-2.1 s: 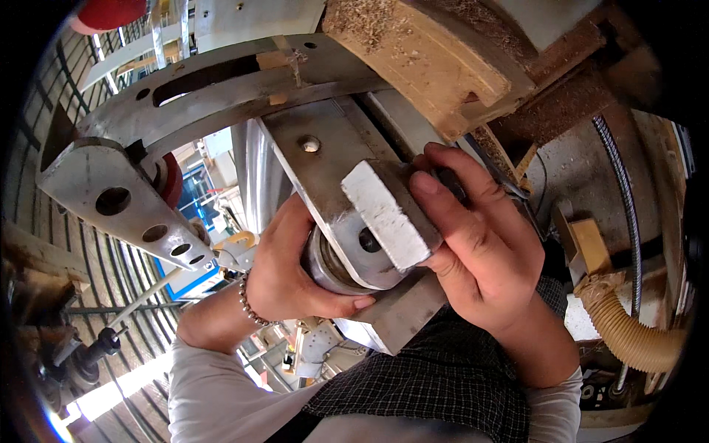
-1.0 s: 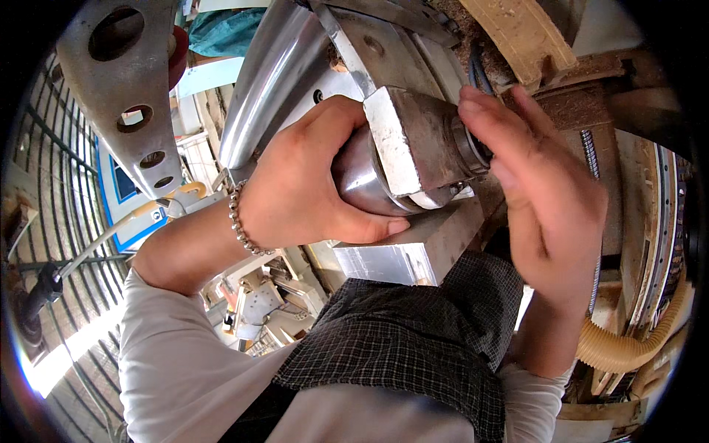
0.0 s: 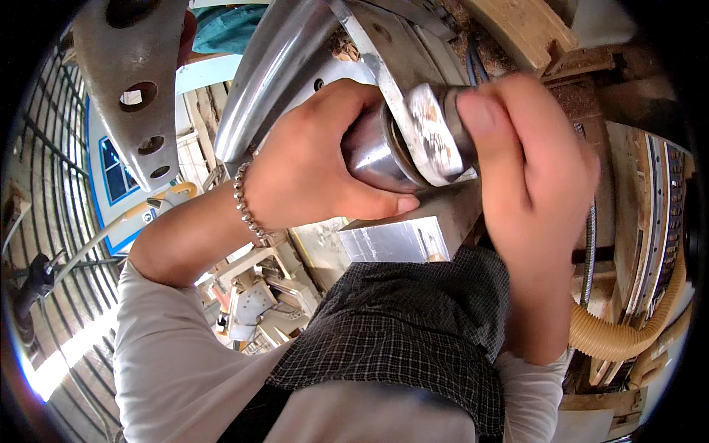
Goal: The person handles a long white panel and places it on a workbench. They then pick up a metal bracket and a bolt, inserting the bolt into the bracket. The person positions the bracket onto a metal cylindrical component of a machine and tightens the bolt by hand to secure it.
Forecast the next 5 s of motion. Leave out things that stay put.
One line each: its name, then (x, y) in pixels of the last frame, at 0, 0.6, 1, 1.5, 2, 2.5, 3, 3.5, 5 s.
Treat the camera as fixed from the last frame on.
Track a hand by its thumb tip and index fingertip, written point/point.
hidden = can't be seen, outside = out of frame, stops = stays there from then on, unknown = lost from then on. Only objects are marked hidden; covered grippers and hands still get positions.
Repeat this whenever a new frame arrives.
rectangular metal bracket block: (436, 131) (450, 138) (450, 120) (455, 135) (460, 127) (471, 109) (473, 106) (445, 126) (484, 143)
dark hex bolt with washers: (461, 122) (479, 118) (482, 110) (489, 122) (495, 121) (499, 102) (504, 97) (481, 116) (503, 135)
left hand: (399, 207)/(379, 105) (396, 206)/(376, 105) (393, 212)/(384, 105) (412, 211)/(400, 112) (420, 204)/(400, 116) (414, 192)/(399, 108) (412, 201)/(395, 107) (402, 210)/(386, 116) (407, 224)/(391, 121)
right hand: (470, 86)/(485, 97) (505, 119)/(479, 89) (492, 103)/(475, 84) (507, 119)/(490, 94) (507, 127)/(492, 94) (517, 108)/(496, 78) (533, 110)/(516, 80) (500, 123)/(487, 98) (469, 210)/(500, 89)

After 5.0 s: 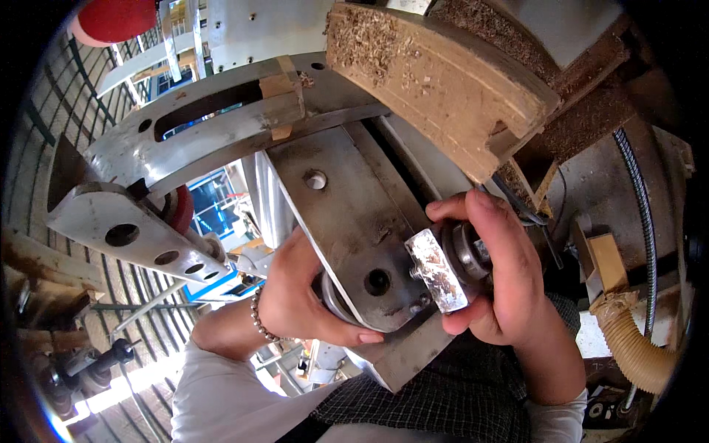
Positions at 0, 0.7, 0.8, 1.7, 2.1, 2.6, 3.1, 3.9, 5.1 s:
rectangular metal bracket block: (441, 269) (407, 276) (407, 277) (375, 290) (375, 280) (383, 273) (392, 250) (397, 251) (408, 237)
dark hex bolt with washers: (469, 251) (436, 255) (435, 256) (395, 282) (401, 271) (416, 269) (425, 243) (424, 240) (435, 234)
left hand: (378, 343)/(375, 232) (377, 348)/(368, 236) (379, 347)/(368, 235) (376, 342)/(361, 238) (383, 340)/(367, 223) (388, 320)/(359, 210) (400, 314)/(362, 234) (402, 314)/(365, 238) (403, 313)/(356, 250)
right hand: (432, 332)/(455, 197) (411, 350)/(422, 196) (410, 352)/(417, 196) (388, 345)/(370, 234) (386, 342)/(377, 227) (453, 270)/(388, 234) (428, 253)/(428, 216) (430, 234)/(426, 223) (402, 220)/(460, 205)

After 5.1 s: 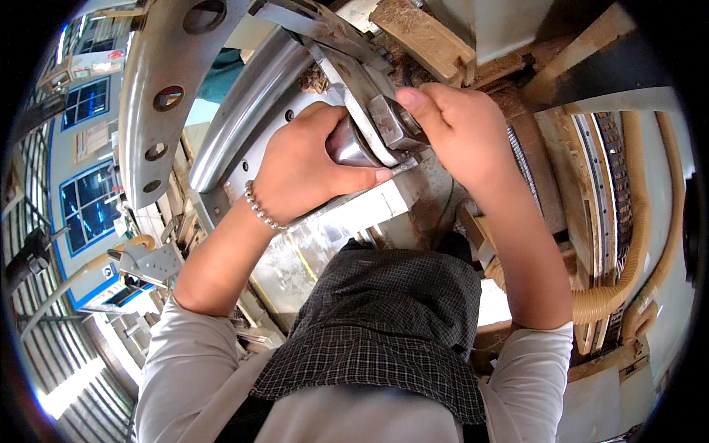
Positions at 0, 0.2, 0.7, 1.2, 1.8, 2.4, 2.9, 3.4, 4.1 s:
rectangular metal bracket block: (391, 123) (393, 123) (390, 125) (390, 125) (390, 126) (391, 126) (391, 124) (367, 112) (371, 101)
dark hex bolt with washers: (411, 120) (414, 116) (413, 119) (411, 119) (410, 119) (400, 114) (399, 112) (378, 113) (407, 111)
left hand: (385, 180)/(338, 143) (384, 180)/(338, 143) (387, 182)/(343, 141) (386, 180)/(341, 141) (380, 180)/(350, 127) (377, 175)/(352, 126) (376, 174)/(348, 126) (360, 171)/(343, 116) (377, 178)/(354, 125)
right hand: (402, 99)/(422, 110) (419, 113)/(427, 116) (407, 103)/(424, 123) (419, 109)/(428, 113) (416, 145)/(411, 108) (412, 157)/(400, 103) (411, 157)/(400, 103) (385, 111)/(383, 79) (375, 139)/(377, 70)

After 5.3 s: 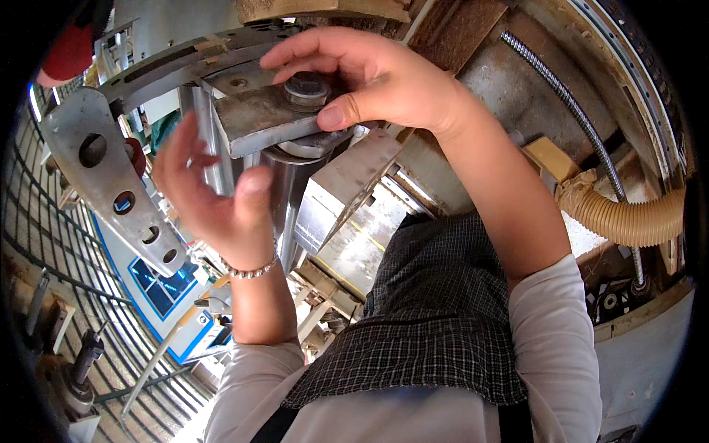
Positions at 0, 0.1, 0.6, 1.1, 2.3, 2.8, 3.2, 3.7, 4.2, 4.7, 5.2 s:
rectangular metal bracket block: (269, 116) (269, 119) (272, 123) (285, 131) (281, 125) (275, 122) (279, 115) (284, 120) (285, 116) stops
dark hex bolt with washers: (307, 90) (307, 90) (304, 93) (300, 100) (303, 94) (307, 90) (336, 73) (334, 69) (331, 65) (332, 64) (311, 74)
left hand: (267, 153)/(191, 124) (291, 128)/(208, 105) (306, 131)/(208, 111) (323, 157)/(218, 120) (312, 141)/(232, 99) (320, 140)/(257, 99) (335, 132)/(266, 92) (336, 130)/(268, 89) (336, 125)/(266, 87) (335, 121)/(267, 81) (320, 121)/(264, 83)
right hand: (317, 132)/(267, 67) (319, 129)/(268, 64) (339, 115)/(292, 62) (340, 117)/(302, 78) (313, 86)/(313, 76) (307, 88)/(317, 67) (324, 76)/(355, 69) (293, 64)/(325, 57) (322, 70)/(331, 70) (324, 54)/(335, 54) (296, 69)/(314, 60)

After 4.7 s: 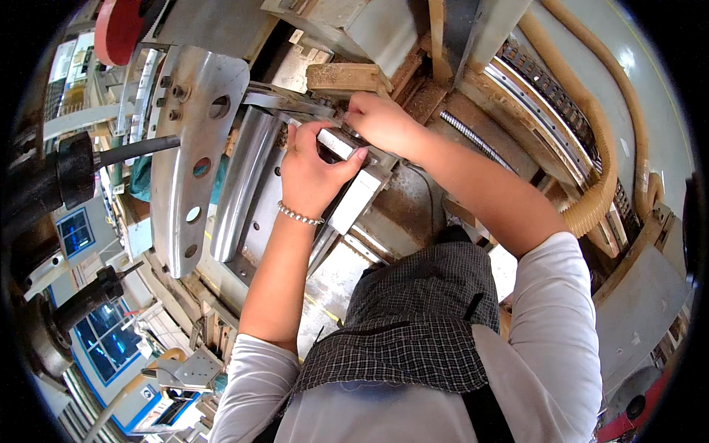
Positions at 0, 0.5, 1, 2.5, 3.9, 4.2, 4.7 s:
dark hex bolt with washers: (350, 125) (344, 127) (343, 130) (341, 134) (364, 126) (365, 121) (359, 125)
left hand: (359, 153)/(326, 123) (351, 152)/(321, 125) (348, 156)/(322, 127) (345, 173)/(333, 129) (319, 219)/(301, 192) (329, 217)/(310, 190) (328, 214)/(301, 185)
right hand: (349, 118)/(351, 120) (340, 122)/(344, 120) (336, 120)/(344, 127) (347, 135)/(336, 131) (349, 121)/(353, 122) (353, 112)/(351, 115) (358, 109)/(355, 118)

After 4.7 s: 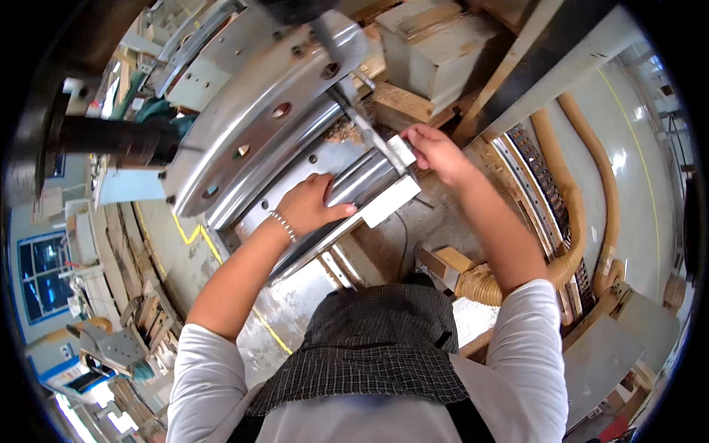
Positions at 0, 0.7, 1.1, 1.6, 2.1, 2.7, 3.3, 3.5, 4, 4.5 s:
dark hex bolt with washers: (403, 146) (395, 148) (396, 148) (397, 148) (400, 150) hidden hidden hidden (337, 117) (337, 117)
left hand: (353, 211)/(329, 180) (399, 176)/(386, 136) (404, 176)/(388, 138) (397, 180)/(386, 138) (401, 180)/(392, 140) (331, 236)/(313, 191) (323, 234)/(311, 194) (304, 234)/(292, 191) (247, 237)/(222, 203) (257, 249)/(235, 208)
right hand: (407, 133)/(399, 140) (393, 140)/(391, 145) (389, 133)/(391, 147) (397, 143)/(398, 151) (396, 139)/(394, 156) (400, 132)/(403, 133) (427, 326)/(434, 326) (432, 310)/(436, 310) (425, 253)/(425, 252) (417, 258)/(418, 260)

